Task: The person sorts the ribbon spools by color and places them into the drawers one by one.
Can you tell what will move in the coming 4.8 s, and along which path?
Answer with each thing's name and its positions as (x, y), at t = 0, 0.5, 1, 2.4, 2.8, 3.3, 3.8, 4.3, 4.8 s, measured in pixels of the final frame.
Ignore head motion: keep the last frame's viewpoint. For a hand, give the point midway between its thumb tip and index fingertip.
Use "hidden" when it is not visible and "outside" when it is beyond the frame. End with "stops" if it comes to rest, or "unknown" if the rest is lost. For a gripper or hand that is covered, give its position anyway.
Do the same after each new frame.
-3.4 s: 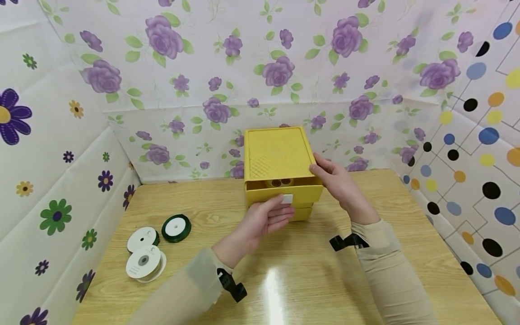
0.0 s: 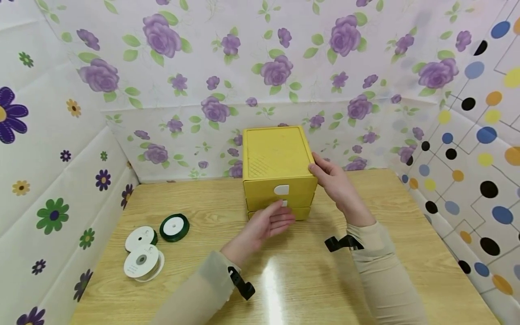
left hand: (284, 204) (283, 203) (281, 204) (283, 216) (284, 222) (285, 226) (285, 227) (286, 231) (286, 239)

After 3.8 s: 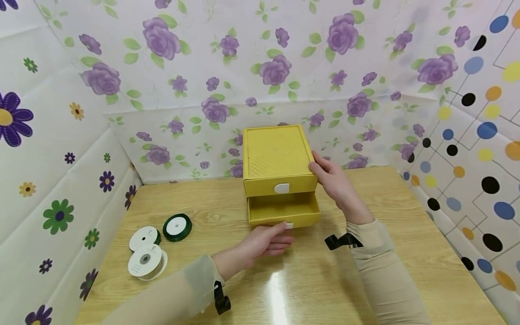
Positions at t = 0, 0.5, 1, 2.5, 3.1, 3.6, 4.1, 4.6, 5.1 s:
lower yellow drawer: (283, 210) (284, 213) (285, 218) (286, 223) stops
left hand: (285, 226) (286, 229) (287, 237) (278, 261) (232, 247) (197, 218) (187, 226) stops

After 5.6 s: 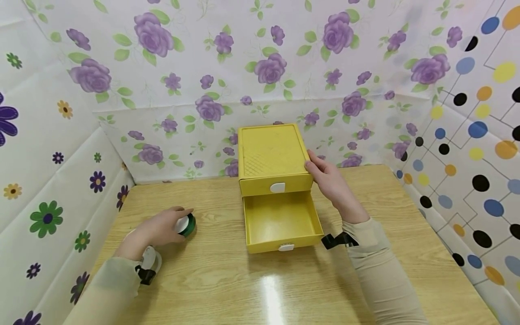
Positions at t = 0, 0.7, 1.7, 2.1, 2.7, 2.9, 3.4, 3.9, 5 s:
green ribbon spool with small white center: (184, 225) (205, 221) (257, 220) (280, 219) (292, 219) (293, 221) (298, 223) stops
left hand: (188, 223) (212, 217) (263, 218) (285, 217) (295, 217) (295, 220) (300, 222) stops

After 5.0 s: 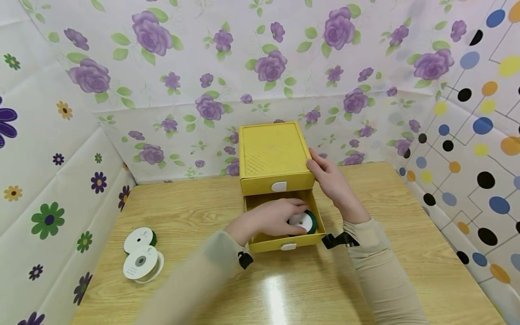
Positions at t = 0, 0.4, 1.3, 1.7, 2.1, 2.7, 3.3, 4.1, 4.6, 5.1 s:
left hand: (304, 218) (301, 217) (294, 213) (293, 211) (285, 209) (274, 210) (270, 207) (259, 210) (233, 211) (204, 213)

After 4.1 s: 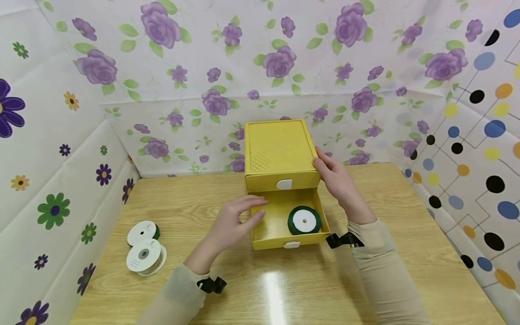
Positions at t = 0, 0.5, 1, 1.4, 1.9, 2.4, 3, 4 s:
left hand: (264, 207) (238, 208) (208, 209) (187, 212) (164, 216) (147, 218) (150, 224) (149, 225)

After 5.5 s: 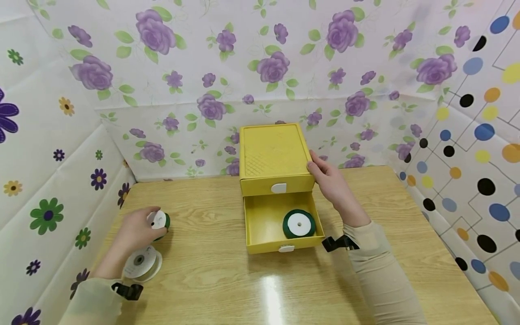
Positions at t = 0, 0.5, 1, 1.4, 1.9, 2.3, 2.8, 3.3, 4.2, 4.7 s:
green ribbon spool with wide white face: (158, 222) (188, 217) (228, 219) (254, 219) (267, 221) (267, 224) (266, 228) stops
left hand: (164, 218) (194, 212) (232, 215) (257, 217) (271, 223) (270, 224) (268, 228) (268, 228) (279, 217) (291, 258)

